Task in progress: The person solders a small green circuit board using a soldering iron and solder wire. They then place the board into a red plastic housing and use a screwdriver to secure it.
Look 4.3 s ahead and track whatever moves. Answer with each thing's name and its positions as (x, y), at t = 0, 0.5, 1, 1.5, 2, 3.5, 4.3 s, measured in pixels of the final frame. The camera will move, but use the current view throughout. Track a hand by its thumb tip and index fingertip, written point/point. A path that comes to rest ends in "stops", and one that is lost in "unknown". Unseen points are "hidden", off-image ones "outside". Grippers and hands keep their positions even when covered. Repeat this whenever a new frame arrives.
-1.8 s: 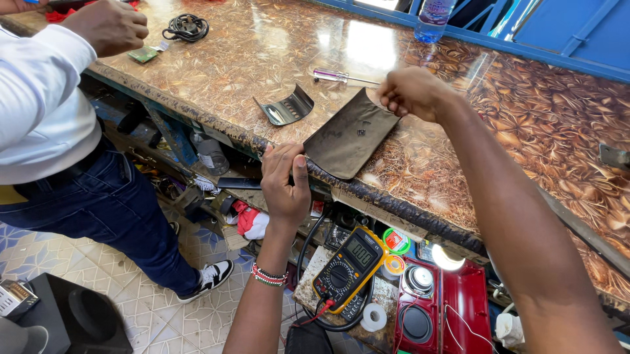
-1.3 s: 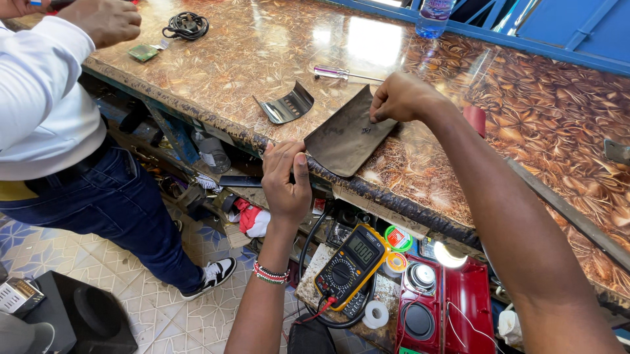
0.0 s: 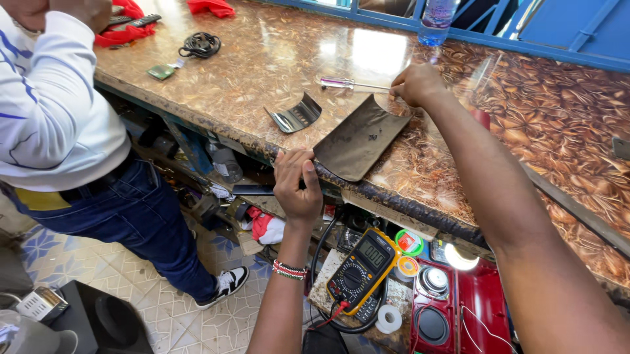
screwdriver with clear purple handle: (354, 85) (421, 55) (472, 254) outside outside outside outside
left hand: (307, 164)/(315, 155) (305, 161)/(315, 152) (340, 315)/(363, 312) outside outside outside outside
right hand: (390, 88)/(393, 88) (431, 58)/(434, 83) (453, 310)/(439, 336) outside outside outside outside

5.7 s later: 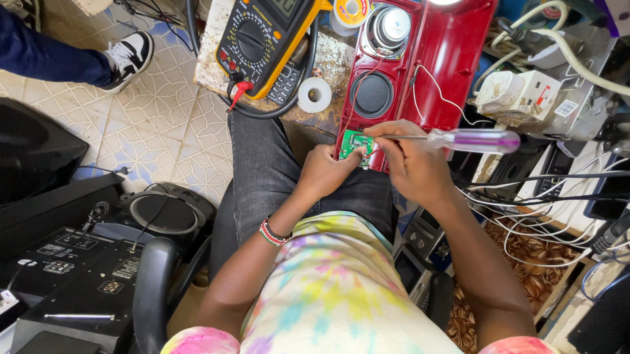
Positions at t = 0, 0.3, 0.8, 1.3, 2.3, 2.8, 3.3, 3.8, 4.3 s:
screwdriver with clear purple handle: (438, 139) (415, 134) (409, 133) (394, 136) (394, 136) (394, 136) (431, 123) (471, 144) (409, 122)
right hand: (378, 136)/(368, 131) (366, 133)/(358, 128) (363, 134)/(357, 130) (349, 131)/(359, 130) (347, 136)/(352, 129) (354, 136)/(351, 130) (391, 133)/(396, 100) (468, 149)/(491, 122) (410, 130)/(432, 97)

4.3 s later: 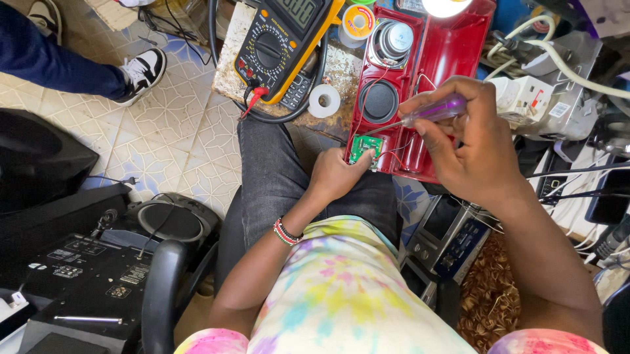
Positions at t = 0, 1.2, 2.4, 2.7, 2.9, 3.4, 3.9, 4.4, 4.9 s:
screwdriver with clear purple handle: (415, 117) (395, 118) (401, 132) (405, 124) (401, 127) (407, 123) (508, 190) (451, 220) (462, 218)
left hand: (372, 152)/(348, 173) (373, 152)/(353, 173) (374, 151)/(353, 174) (374, 151)/(354, 173) (373, 151)/(354, 173) (375, 153)/(357, 173) (310, 140)/(328, 156) (302, 139)/(366, 142) (322, 148)/(365, 145)
right hand: (417, 124)/(436, 94) (395, 134)/(433, 109) (414, 151)/(398, 118) (397, 137)/(438, 122) (407, 147)/(429, 113) (382, 123)/(390, 116) (442, 162)/(419, 155) (396, 196)/(380, 189) (408, 193)/(391, 184)

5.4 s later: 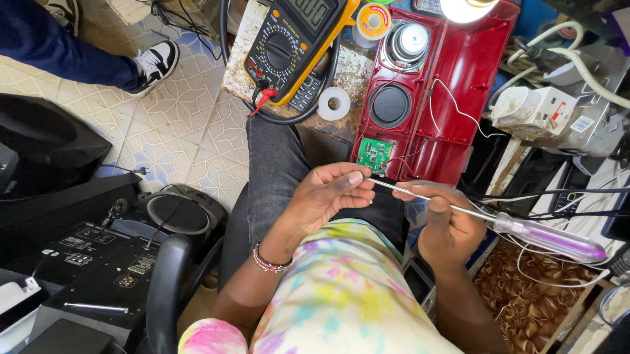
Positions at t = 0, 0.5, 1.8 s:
screwdriver with clear purple handle: (494, 220) (495, 229) (435, 180)
left hand: (358, 179)/(370, 171) (360, 177)/(373, 168) (371, 180)/(356, 187)
right hand: (435, 198)/(412, 192) (436, 201)/(414, 192) (393, 172)/(383, 168)

